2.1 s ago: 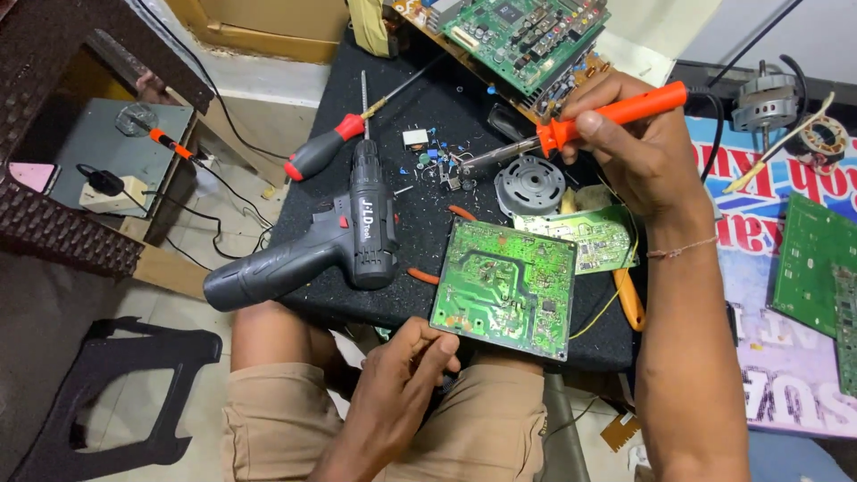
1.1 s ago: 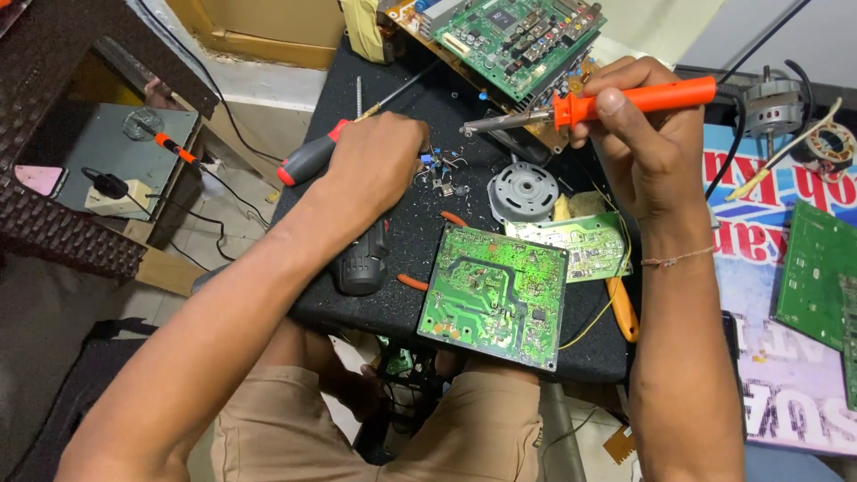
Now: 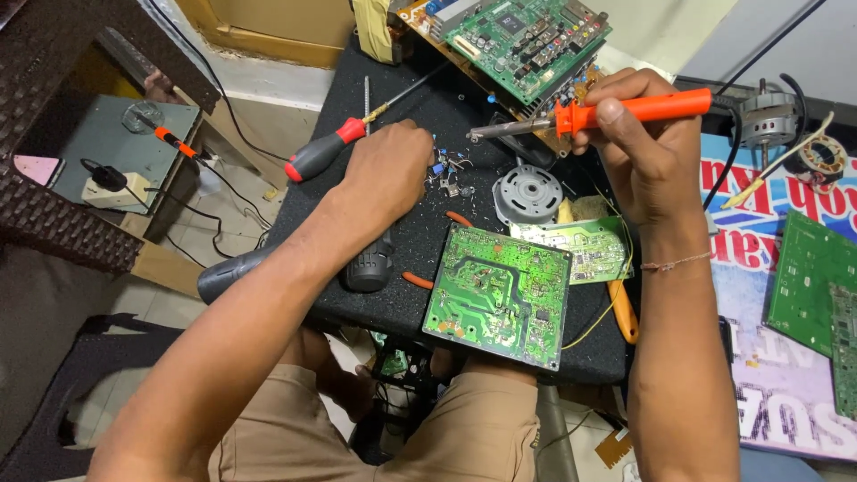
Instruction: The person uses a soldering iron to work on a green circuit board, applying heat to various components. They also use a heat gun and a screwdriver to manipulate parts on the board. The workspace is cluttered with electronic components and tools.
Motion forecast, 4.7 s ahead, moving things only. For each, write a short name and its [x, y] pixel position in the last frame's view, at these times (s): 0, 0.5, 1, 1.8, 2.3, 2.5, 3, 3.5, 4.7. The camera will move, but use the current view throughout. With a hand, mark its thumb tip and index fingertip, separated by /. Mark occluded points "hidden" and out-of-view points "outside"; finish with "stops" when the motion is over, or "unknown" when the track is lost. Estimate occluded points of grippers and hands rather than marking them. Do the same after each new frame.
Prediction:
orange soldering iron: [584, 116] [583, 113] [579, 110] [570, 112] [568, 114] stops
small round green component: hidden [425, 144] [416, 162] [420, 163] [415, 161] [415, 160] [421, 163] [423, 176] [429, 174]
left hand: [404, 168]/[417, 166] [403, 146]/[434, 141] [407, 167]/[423, 157] [416, 174]/[440, 155] [407, 163]/[439, 161] [412, 166]/[439, 155] [418, 178]/[438, 164] [432, 189]/[423, 179] [431, 182]/[442, 165]
right hand: [600, 105]/[601, 107] [597, 103]/[594, 103] [592, 99]/[588, 99] [583, 101]/[582, 105] stops

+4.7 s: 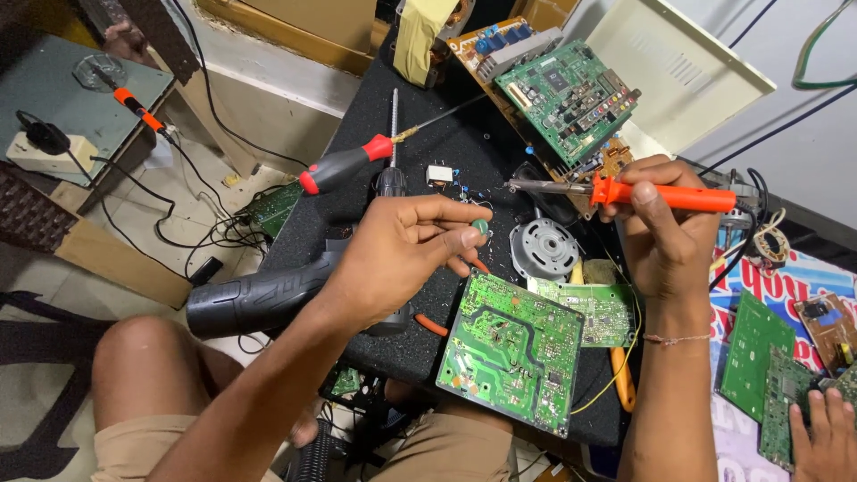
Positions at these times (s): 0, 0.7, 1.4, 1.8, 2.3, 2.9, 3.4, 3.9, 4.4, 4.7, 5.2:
orange soldering iron: [617, 193] [617, 192] [617, 200] [617, 202] [650, 234] [644, 232] [619, 211] [636, 205] [636, 233] [606, 280] [584, 286]
square green circuit board: [512, 353] [512, 353] [512, 353] [512, 353] [512, 353] [512, 353] [512, 353] [511, 350] [523, 352] stops
small round green component: [479, 226] [481, 234] [492, 264] [500, 269] [508, 306] [501, 334] [488, 338] [475, 342] [463, 345] hidden hidden
left hand: [483, 237]/[492, 219] [483, 244]/[490, 233] [493, 272]/[498, 260] [499, 282]/[503, 264] [505, 313]/[519, 304] [493, 343]/[510, 322] [478, 352]/[481, 336] [462, 358]/[469, 340] [465, 356]/[464, 339] [471, 356]/[479, 343] [485, 362]/[493, 356]
right hand: [638, 187]/[633, 186] [633, 186]/[628, 189] [633, 191]/[625, 187] [633, 195]/[623, 188] [670, 196]/[655, 220] [700, 231]/[642, 215] [639, 221]/[637, 214] [663, 215]/[662, 229] [683, 224]/[643, 219] [616, 264]/[606, 251] [586, 280]/[581, 262]

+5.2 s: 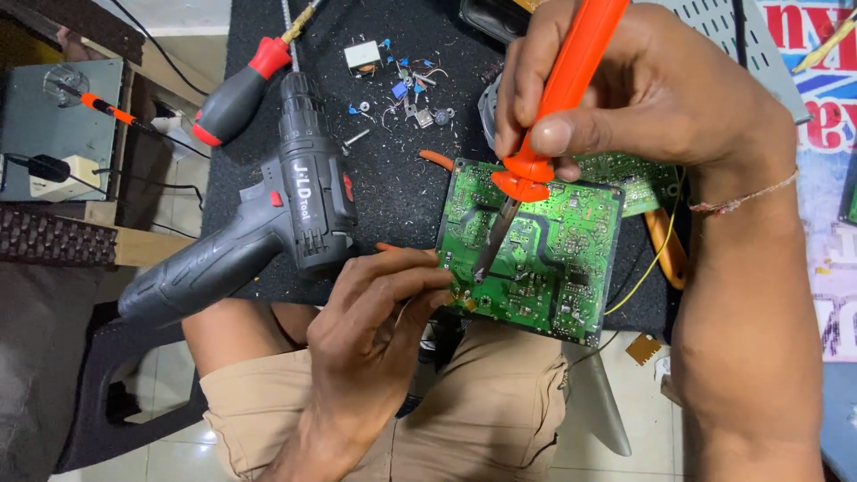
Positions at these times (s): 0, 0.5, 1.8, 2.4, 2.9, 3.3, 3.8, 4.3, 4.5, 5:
orange soldering iron: [537, 150] [525, 164] [518, 181] stops
right hand: [534, 142]/[529, 115] [518, 172]/[515, 139] [514, 195]/[513, 161] [517, 193]/[513, 161] [516, 197]/[508, 166] [518, 199]/[510, 168] [523, 203]/[516, 171] [517, 199]/[508, 167] stops

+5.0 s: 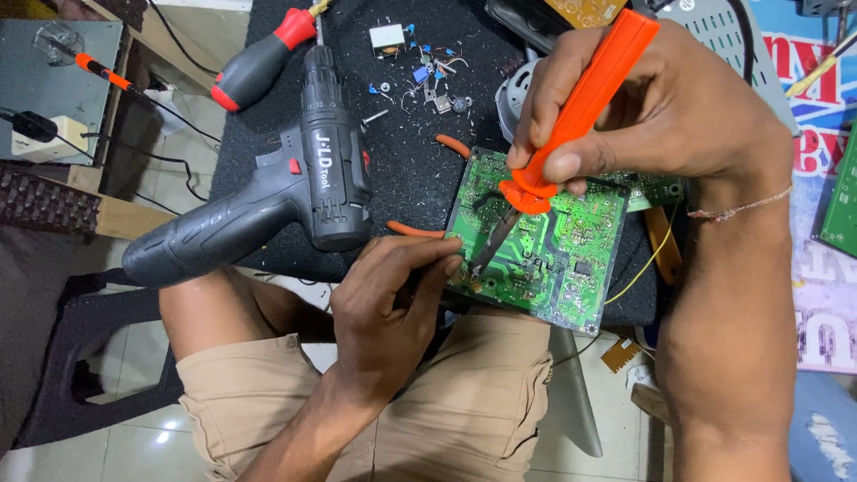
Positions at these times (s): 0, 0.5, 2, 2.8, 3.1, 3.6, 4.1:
right hand: [544, 172]/[538, 141] [544, 173]/[538, 140] [531, 160]/[530, 133] [532, 166]/[533, 137] [532, 164]/[533, 134] [535, 171]/[534, 137] [540, 180]/[535, 144]

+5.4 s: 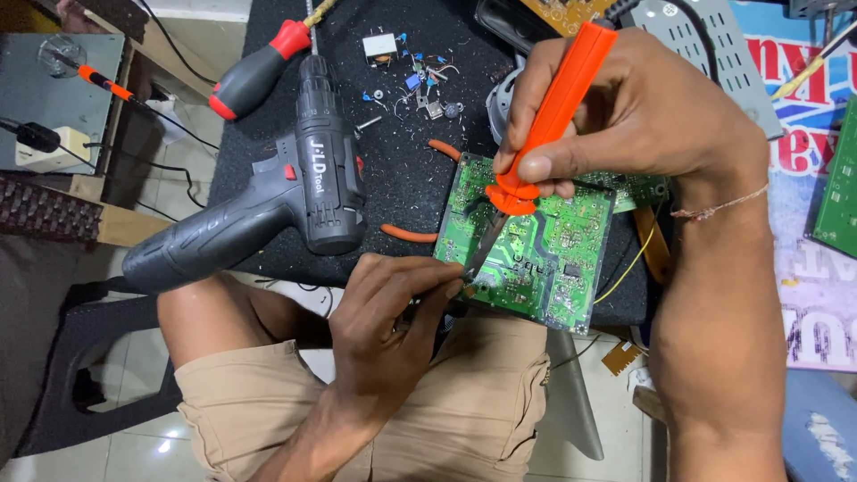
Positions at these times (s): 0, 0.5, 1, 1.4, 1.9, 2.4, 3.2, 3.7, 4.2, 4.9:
orange soldering iron: [529, 162] [531, 159] [533, 164] [536, 167] [543, 169] [544, 166] [545, 169] [544, 173] [542, 173] [536, 175]
left hand: [452, 280]/[455, 272] [454, 280]/[457, 274] [455, 279]/[458, 270] [442, 276]/[460, 265] [452, 276]/[458, 264] [447, 276]/[461, 267] [449, 276]/[461, 267] [449, 275]/[462, 265] [448, 276]/[457, 261] [438, 276]/[444, 258]
right hand: [521, 178]/[518, 144] [522, 173]/[520, 141] [525, 179]/[522, 146] [530, 180]/[530, 146] [537, 181]/[539, 141] [544, 180]/[541, 141] [546, 185]/[545, 142] [549, 191]/[544, 147] [548, 188]/[542, 148] [543, 193]/[539, 152]

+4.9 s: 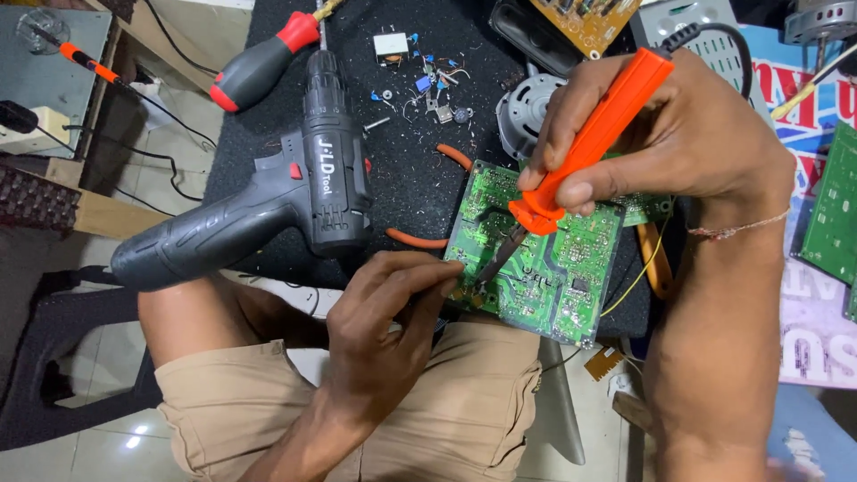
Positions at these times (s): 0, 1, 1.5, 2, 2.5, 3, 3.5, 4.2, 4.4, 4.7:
orange soldering iron: [554, 185] [557, 185] [544, 186] [535, 178] [525, 170] [523, 170] [527, 174] [560, 173] [563, 178] [560, 191]
left hand: [448, 282]/[456, 265] [444, 277]/[448, 265] [441, 277]/[445, 265] [442, 277]/[444, 262] [441, 277]/[442, 261] [442, 278]/[441, 263] [439, 276]/[441, 264] [451, 292]/[456, 277] [458, 296]/[467, 281] [463, 290]/[472, 278]
right hand: [561, 203]/[559, 162] [566, 200]/[562, 159] [552, 202]/[550, 160] [533, 187]/[528, 153] [515, 176]/[522, 151] [507, 176]/[518, 155] [513, 189]/[518, 148] [552, 167]/[564, 135] [564, 178]/[568, 140] [565, 202]/[566, 161]

